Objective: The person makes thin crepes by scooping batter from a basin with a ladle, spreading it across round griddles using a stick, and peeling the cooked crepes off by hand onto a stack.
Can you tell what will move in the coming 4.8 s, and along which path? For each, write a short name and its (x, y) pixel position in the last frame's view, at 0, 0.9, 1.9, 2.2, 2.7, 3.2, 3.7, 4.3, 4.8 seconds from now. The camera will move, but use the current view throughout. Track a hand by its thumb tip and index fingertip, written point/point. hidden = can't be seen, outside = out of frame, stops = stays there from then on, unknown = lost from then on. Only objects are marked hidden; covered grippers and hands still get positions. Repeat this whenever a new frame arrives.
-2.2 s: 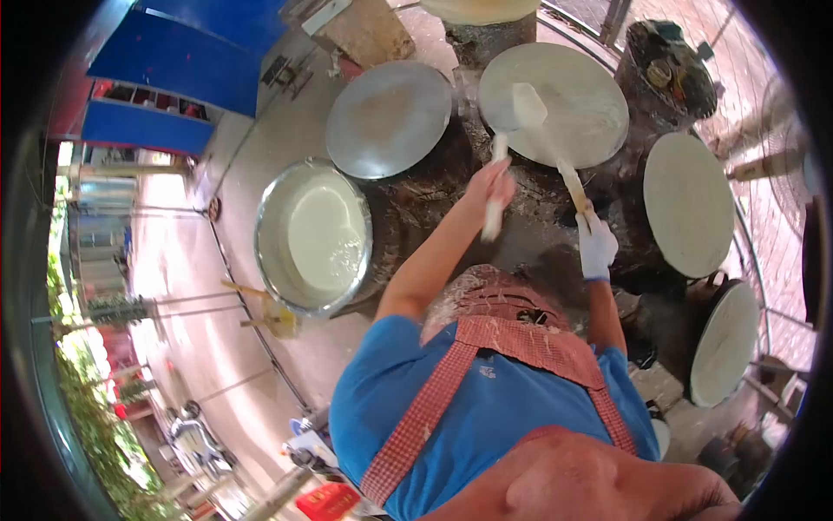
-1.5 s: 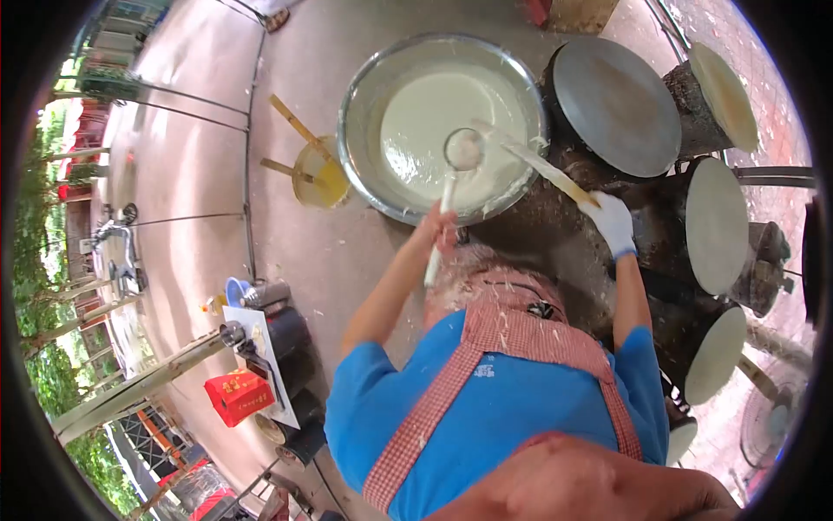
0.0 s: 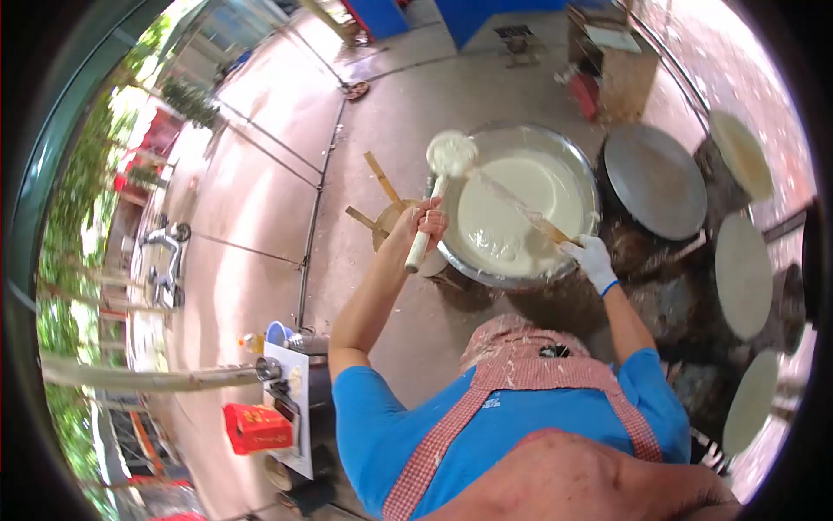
metal ladle with pale handle: (439, 189) (661, 167) (621, 60) (646, 14) (700, 30) (645, 38) (543, 231) (532, 270) (529, 292)
long flat wooden spreading stick: (523, 211) (714, 245) (697, 194) (671, 178) (692, 197) (671, 185) (698, 166) (659, 183) (665, 191)
left hand: (436, 197)/(442, 193) (656, 184)/(658, 181) (648, 109)/(630, 78) (659, 51)/(651, 3) (711, 79)/(703, 30) (677, 118)/(652, 59) (550, 256)/(543, 244) (538, 299)/(531, 301) (533, 314)/(529, 320)
right hand: (567, 242)/(572, 242) (708, 311)/(712, 313) (694, 215)/(696, 212) (676, 206)/(677, 204) (691, 216)/(688, 215) (691, 216)/(688, 221) (700, 203)/(694, 205) (692, 209)/(687, 212) (700, 210)/(700, 215)

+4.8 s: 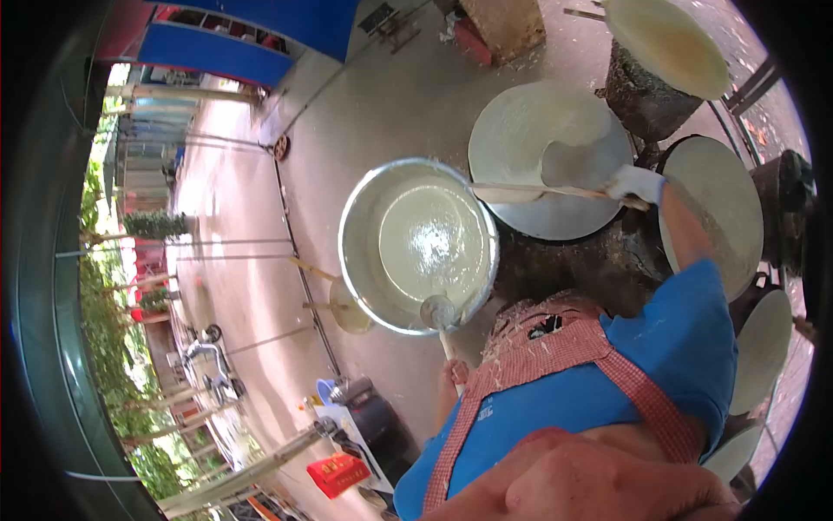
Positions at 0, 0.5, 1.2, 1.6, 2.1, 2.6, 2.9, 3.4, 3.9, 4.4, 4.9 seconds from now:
metal ladle with pale handle: (446, 344) (434, 355) (410, 359) (411, 360) (436, 345) (451, 336) (456, 329) (439, 340) (438, 309) (512, 224) (465, 311)
long flat wooden spreading stick: (553, 190) (579, 216) (575, 273) (586, 247) (584, 229) (603, 237) (628, 157) (571, 221) (590, 194) (604, 220) (523, 265)
left hand: (455, 362)/(453, 369) (441, 371)/(438, 379) (412, 380)/(417, 363) (410, 384)/(420, 366) (432, 367)/(437, 357) (447, 355)/(451, 355) (453, 355)/(454, 359) (436, 356)/(437, 361) (430, 324)/(436, 325) (526, 233)/(522, 234) (460, 312)/(467, 317)
right hand: (613, 194)/(616, 198) (651, 234)/(643, 228) (571, 324)/(581, 315) (585, 300)/(591, 292) (587, 279)/(593, 272) (612, 286)/(617, 276) (625, 191)/(625, 187) (588, 269)/(588, 261) (628, 240)/(633, 237) (623, 272)/(629, 267) (568, 305)/(575, 285)

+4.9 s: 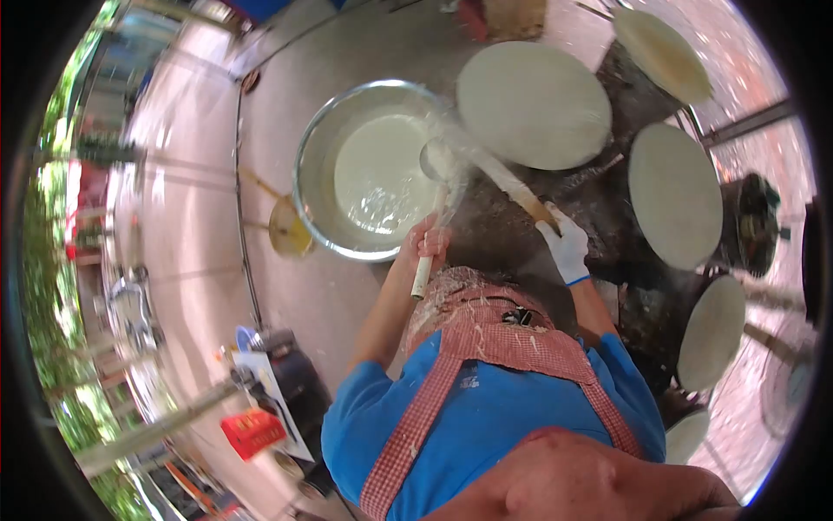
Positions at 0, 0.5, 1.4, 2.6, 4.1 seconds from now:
metal ladle with pale handle: (436, 208) (376, 234) (262, 189) (603, 377) outside
long flat wooden spreading stick: (501, 176) (403, 220) (383, 186) (567, 411) (363, 503)
left hand: (429, 211)/(438, 213) (379, 237)/(378, 239) (266, 205)/(271, 197) (601, 370)/(598, 381) outside
right hand: (542, 223)/(551, 204) (437, 223)/(449, 216) (418, 239)/(435, 227) (530, 444)/(527, 443) (353, 482)/(351, 481)

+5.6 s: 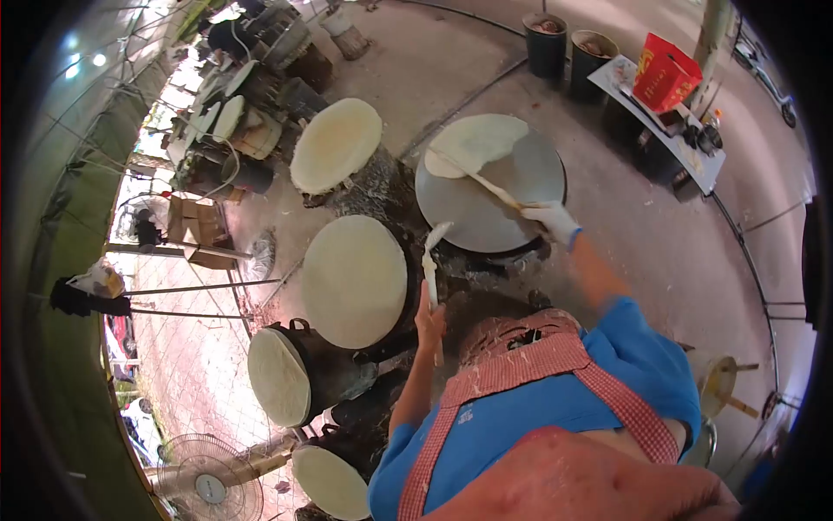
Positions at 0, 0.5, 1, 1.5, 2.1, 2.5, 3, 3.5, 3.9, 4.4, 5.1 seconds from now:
metal ladle with pale handle: (431, 276) (433, 308) (447, 343) (449, 365) (457, 384) (441, 390) (426, 406) (427, 413) (444, 391) (462, 362) (440, 378)
long flat wooden spreading stick: (484, 184) (520, 135) (504, 178) (497, 192) (461, 169) (579, 217) (542, 263) (545, 228) (563, 228) (528, 242) (576, 201)
left hand: (442, 307)/(426, 282) (456, 334)/(430, 317) (469, 360)/(448, 350) (472, 379)/(451, 371) (476, 395)/(457, 392) (458, 405)/(444, 395) (435, 432)/(427, 412) (435, 439)/(447, 445) (448, 421)/(454, 404) (468, 388)/(468, 372) (445, 395)/(446, 403)
right hand: (530, 209)/(526, 207) (550, 172)/(547, 177) (536, 178)/(535, 183) (545, 175)/(541, 180) (527, 159)/(517, 159) (643, 224)/(634, 222) (556, 304)/(558, 296) (558, 274)/(559, 267) (566, 249)/(568, 243) (571, 260)/(572, 254) (570, 224)/(565, 220)

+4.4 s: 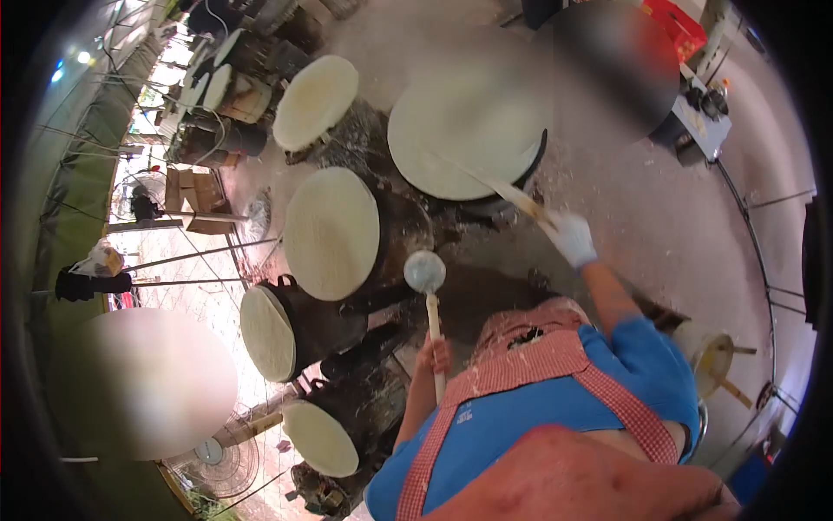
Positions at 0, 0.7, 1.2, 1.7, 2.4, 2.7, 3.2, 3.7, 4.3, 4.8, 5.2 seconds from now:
metal ladle with pale handle: (432, 313) (410, 329) (408, 324) (412, 198) (389, 280) (373, 340) (364, 414) (351, 411) (317, 358) (321, 355) (365, 414)
long flat wooden spreading stick: (501, 189) (550, 145) (533, 138) (561, 150) (428, 211) (371, 233) (288, 384) (263, 261) (269, 78) (268, 232) (290, 344)
thin round crepe: (267, 333) (267, 333) (267, 333) (267, 333) (267, 333) (267, 333) (267, 333) (241, 329) (255, 123) (304, 113) (304, 113)
left hand: (437, 341)/(439, 324) (415, 347)/(415, 355) (410, 334)/(408, 343) (432, 205)/(423, 210) (390, 288)/(397, 286) (386, 349)/(385, 342) (370, 417)/(371, 411) (355, 418)/(359, 410) (324, 371)/(323, 368) (326, 367)/(328, 355) (368, 414)/(371, 410)
right hand: (548, 210)/(550, 203) (542, 169)/(539, 165) (544, 147)/(545, 142) (570, 186)/(571, 176) (505, 248)/(502, 228) (425, 245)/(426, 230) (301, 352)/(295, 345) (224, 323)/(225, 319) (271, 101)/(271, 102) (335, 102)/(357, 94) (297, 319)/(297, 313)

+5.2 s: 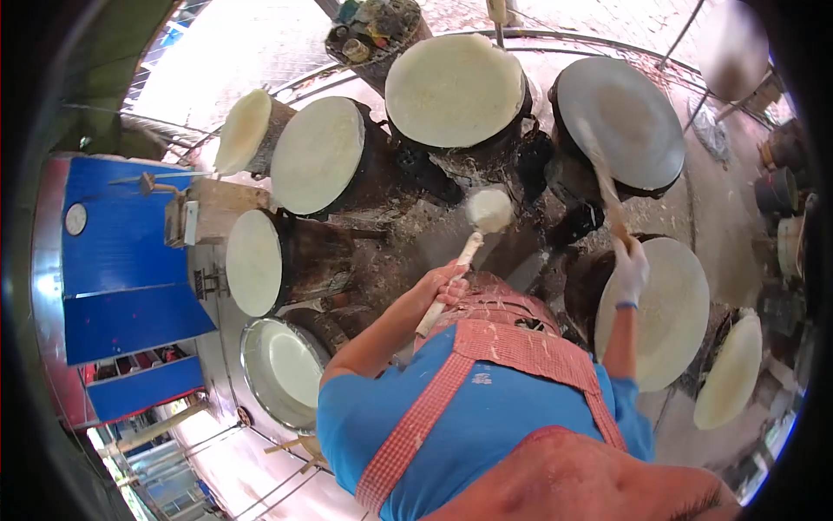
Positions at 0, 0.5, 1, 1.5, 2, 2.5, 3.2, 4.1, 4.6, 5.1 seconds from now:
metal ladle with pale handle: (466, 254) (381, 260) (404, 270) (387, 247) (411, 234) (537, 264) (547, 282) (322, 365) (303, 403) (323, 396)
long flat wooden spreading stick: (605, 189) (463, 191) (434, 175) (355, 62) (625, 34) hidden (709, 449) (354, 246) (282, 360) (296, 370)
thin round crepe: (454, 90) (454, 90) (450, 91) (422, 49) (577, 138) (763, 321) (729, 374) hidden hidden hidden
left hand: (464, 267)/(466, 261) (380, 272)/(383, 270) (400, 286)/(407, 282) (384, 261)/(392, 253) (401, 247)/(398, 254) (519, 266)/(531, 276) (531, 290)/(543, 291) (332, 372)/(332, 370) (314, 407)/(311, 402) (323, 393)/(326, 394)
right hand: (624, 244)/(629, 241) (517, 233)/(524, 214) (485, 135)/(474, 125) (446, 25)/(449, 21) (636, 66)/(640, 69) (771, 374)/(765, 373) (699, 425)/(688, 430) (410, 248)/(415, 247) (284, 340)/(285, 332) (300, 363)/(301, 350)

